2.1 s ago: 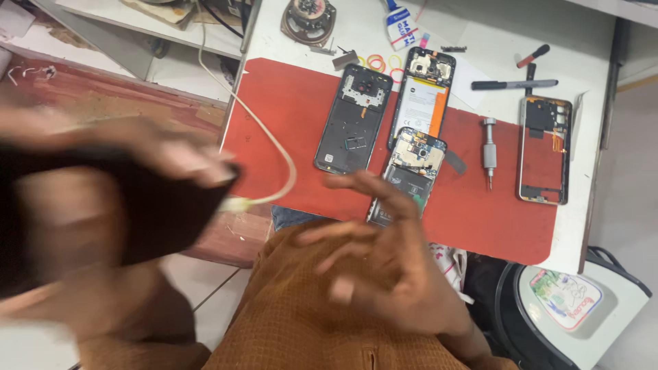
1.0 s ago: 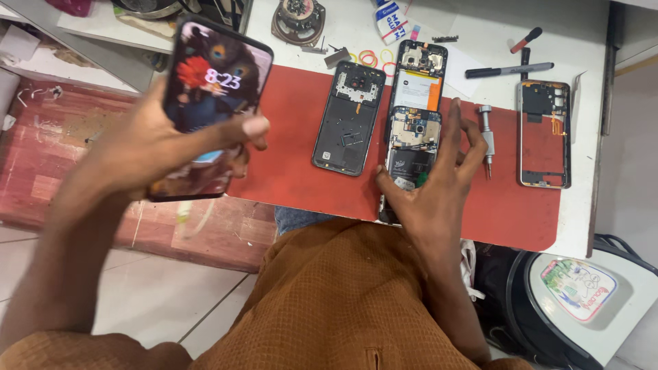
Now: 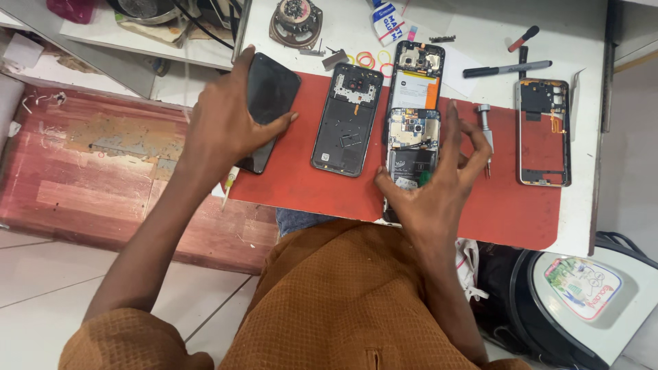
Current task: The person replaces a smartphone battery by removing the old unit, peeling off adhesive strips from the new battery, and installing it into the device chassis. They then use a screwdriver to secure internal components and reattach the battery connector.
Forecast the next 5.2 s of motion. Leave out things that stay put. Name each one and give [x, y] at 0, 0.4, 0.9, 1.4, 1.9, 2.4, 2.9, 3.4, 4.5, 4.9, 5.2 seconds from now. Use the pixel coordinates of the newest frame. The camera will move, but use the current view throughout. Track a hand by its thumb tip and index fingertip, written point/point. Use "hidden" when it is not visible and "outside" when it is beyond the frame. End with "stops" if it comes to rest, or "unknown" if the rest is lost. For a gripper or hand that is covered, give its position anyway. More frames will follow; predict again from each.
opened phone with black battery: [411, 162] [419, 151] [373, 144] [369, 153] [319, 124] [309, 127] [333, 117] [357, 124] [359, 124] [361, 124] [359, 130]
black phone chassis: [415, 85] [415, 85] [415, 85] [415, 85] [415, 85] [415, 85] [419, 91] [420, 90] [427, 96] [440, 125] [471, 133]
white and orange battery: [415, 91] [415, 91] [415, 91] [415, 91] [415, 91] [415, 91] [417, 97] [420, 97] [426, 109] [439, 139] [468, 153]
left hand: [291, 119]/[243, 48] [292, 112]/[239, 70] [379, 130]/[368, 88] [376, 142]/[372, 90] [315, 106]/[307, 72] [330, 125]/[286, 90] [374, 139]/[292, 59] [377, 152]/[333, 66] [379, 143]/[338, 66] [382, 141]/[336, 67] [391, 132]/[363, 67]
right hand: [384, 174]/[456, 105] [386, 160]/[459, 102] [355, 163]/[408, 93] [408, 136]/[417, 90] [419, 116]/[446, 90] [386, 120]/[461, 84] [387, 121]/[445, 100] [393, 112]/[450, 95] [429, 94]/[447, 75] [447, 121]/[454, 98] [465, 135]/[475, 110]

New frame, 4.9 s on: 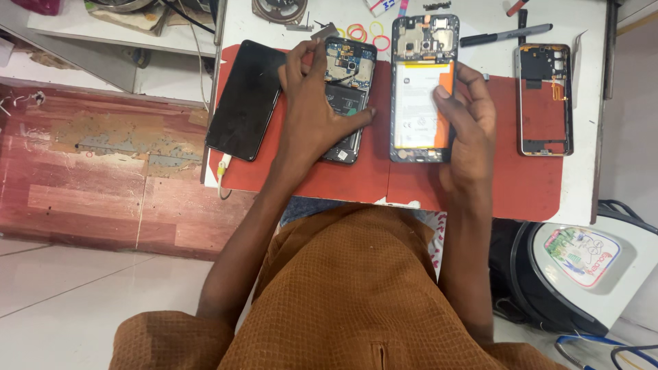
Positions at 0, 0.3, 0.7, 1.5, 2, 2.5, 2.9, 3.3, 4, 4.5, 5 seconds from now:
black phone chassis: [424, 89] [456, 97] [452, 117] [425, 129] [399, 128] [395, 135] [404, 143] [403, 139] [394, 142] [397, 140] [401, 144]
white and orange battery: [423, 106] [454, 119] [454, 142] [430, 152] [405, 147] [399, 150] [406, 159] [406, 153] [400, 161] [404, 158] [408, 163]
left hand: [374, 118]/[320, 42] [382, 108]/[347, 38] [431, 110]/[432, 84] [349, 88]/[422, 70] [327, 91]/[399, 70] [333, 88]/[392, 66] [374, 100]/[388, 65] [385, 102]/[384, 69] [381, 107]/[379, 72] [386, 98]/[389, 66] [403, 128]/[400, 87]
right hand: [440, 93]/[447, 68] [459, 106]/[470, 79] [446, 126]/[460, 92] [427, 132]/[439, 101] [409, 174]/[420, 132] [395, 186]/[404, 173] [384, 192]/[390, 177] [374, 212]/[374, 198] [386, 191]/[397, 178] [382, 190]/[392, 169] [388, 198]/[399, 163]

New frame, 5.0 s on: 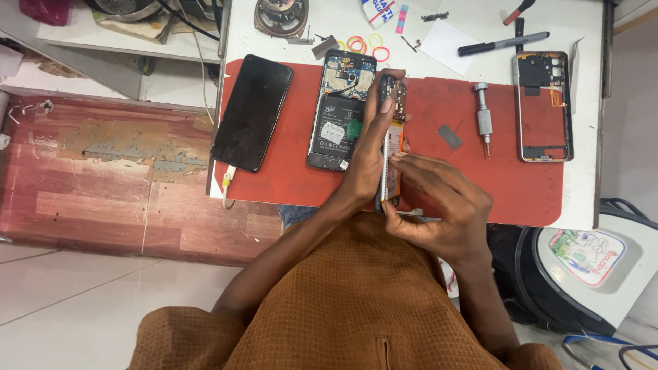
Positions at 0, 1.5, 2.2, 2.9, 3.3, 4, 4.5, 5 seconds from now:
black phone chassis: [388, 142] [386, 145] [386, 149] [397, 162] [398, 164] [396, 163] [398, 164] [405, 165]
white and orange battery: [392, 159] [393, 160] [427, 157] [453, 138] [460, 132] [455, 132] [461, 129] [462, 129]
left hand: [399, 131]/[396, 91] [379, 104]/[386, 70] [372, 109]/[380, 78] [386, 112]/[424, 100] [416, 139]/[428, 143] [413, 133]/[424, 141] [421, 147]/[421, 148] [431, 160]/[431, 156]
right hand: [386, 199]/[396, 165] [393, 204]/[403, 154] [439, 175]/[463, 130] [467, 169]/[481, 125] [471, 163]/[493, 124] [477, 160]/[484, 120] [484, 157]/[490, 118] [478, 153]/[476, 117]

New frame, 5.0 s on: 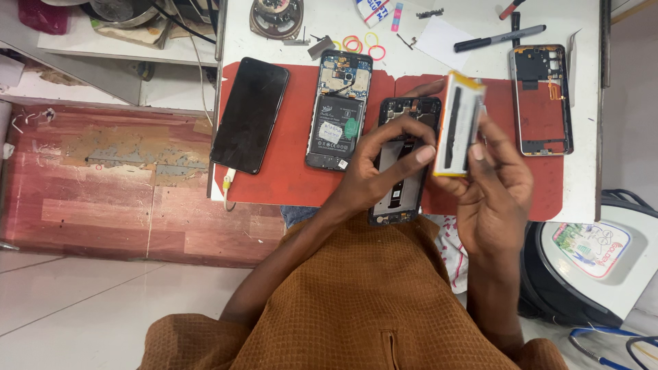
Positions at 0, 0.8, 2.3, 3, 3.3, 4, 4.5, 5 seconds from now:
black phone chassis: [403, 161] [395, 159] [399, 159] [412, 136] [412, 136] [397, 157] stops
white and orange battery: [459, 124] [450, 134] [462, 123] [391, 192] [392, 193] [445, 115] stops
left hand: [429, 156]/[429, 152] [421, 150]/[420, 114] [427, 162]/[414, 163] [428, 184]/[439, 168] [431, 185]/[445, 164] [430, 166]/[426, 168] [425, 167]/[419, 169] [421, 168]/[419, 171]
right hand: [475, 147]/[473, 112] [440, 183]/[418, 162] [474, 155]/[565, 119] [441, 192]/[505, 161] [448, 197]/[461, 176] [488, 147]/[491, 119] [488, 156]/[476, 139] [487, 158]/[470, 146]

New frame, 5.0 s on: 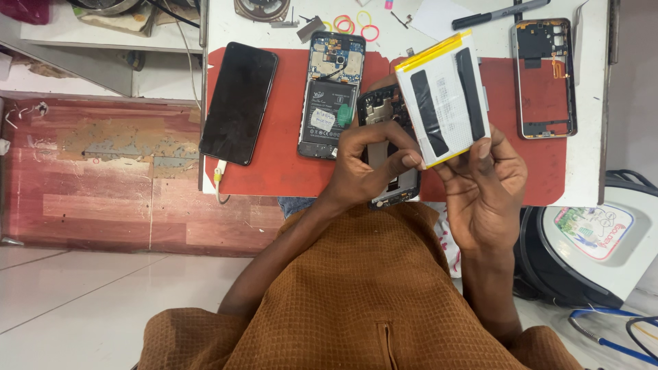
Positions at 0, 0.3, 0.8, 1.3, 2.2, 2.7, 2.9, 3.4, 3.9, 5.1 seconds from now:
black phone chassis: [389, 147] [389, 147] [388, 148] [388, 148] [374, 142] [374, 142] [373, 142] [391, 117] [400, 112] [392, 168]
white and orange battery: [443, 99] [442, 99] [440, 99] [439, 98] [419, 125] [415, 123] [416, 121] [403, 158] [407, 168] [424, 120]
left hand: [416, 159]/[415, 161] [416, 156]/[413, 158] [413, 155]/[411, 156] [411, 154]/[408, 157] [413, 141]/[420, 129] [411, 134]/[418, 124] [408, 134]/[415, 126] [416, 159]/[425, 135] [417, 156]/[438, 133] [424, 156]/[428, 131]
right hand: [488, 146]/[470, 133] [486, 146]/[465, 133] [482, 147]/[466, 136] [482, 147]/[465, 140] [431, 166]/[396, 170] [436, 164]/[405, 165] [444, 164]/[404, 163] [437, 160]/[449, 140] [458, 159]/[462, 162] [453, 140]/[474, 137]

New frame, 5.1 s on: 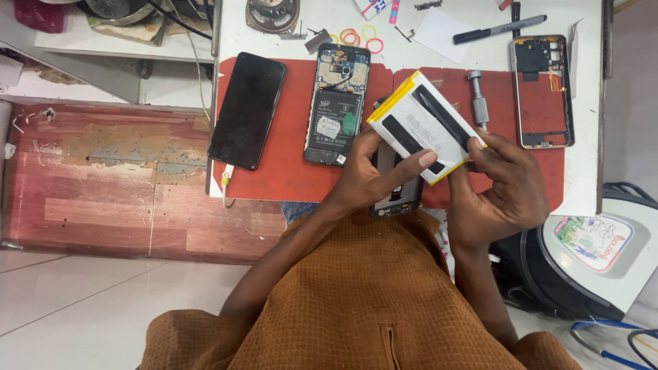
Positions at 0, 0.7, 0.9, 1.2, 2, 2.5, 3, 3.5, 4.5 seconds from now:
black phone chassis: [396, 173] [393, 177] [391, 177] [391, 178] [391, 182] [391, 181] [390, 181] [390, 189] [382, 162]
left hand: [427, 161]/[430, 138] [419, 148]/[423, 129] [421, 150]/[424, 131] [426, 150]/[426, 132] [428, 153]/[424, 129] [427, 154]/[424, 135] [420, 155]/[423, 127] [426, 155]/[428, 137] [354, 114]/[386, 92]
right hand: [454, 147]/[474, 144] [434, 145]/[434, 113] [433, 144]/[434, 118] [440, 149]/[433, 110] [431, 144]/[428, 104] [428, 153]/[427, 103] [422, 161]/[412, 118] [417, 167]/[425, 105] [446, 150]/[444, 100]

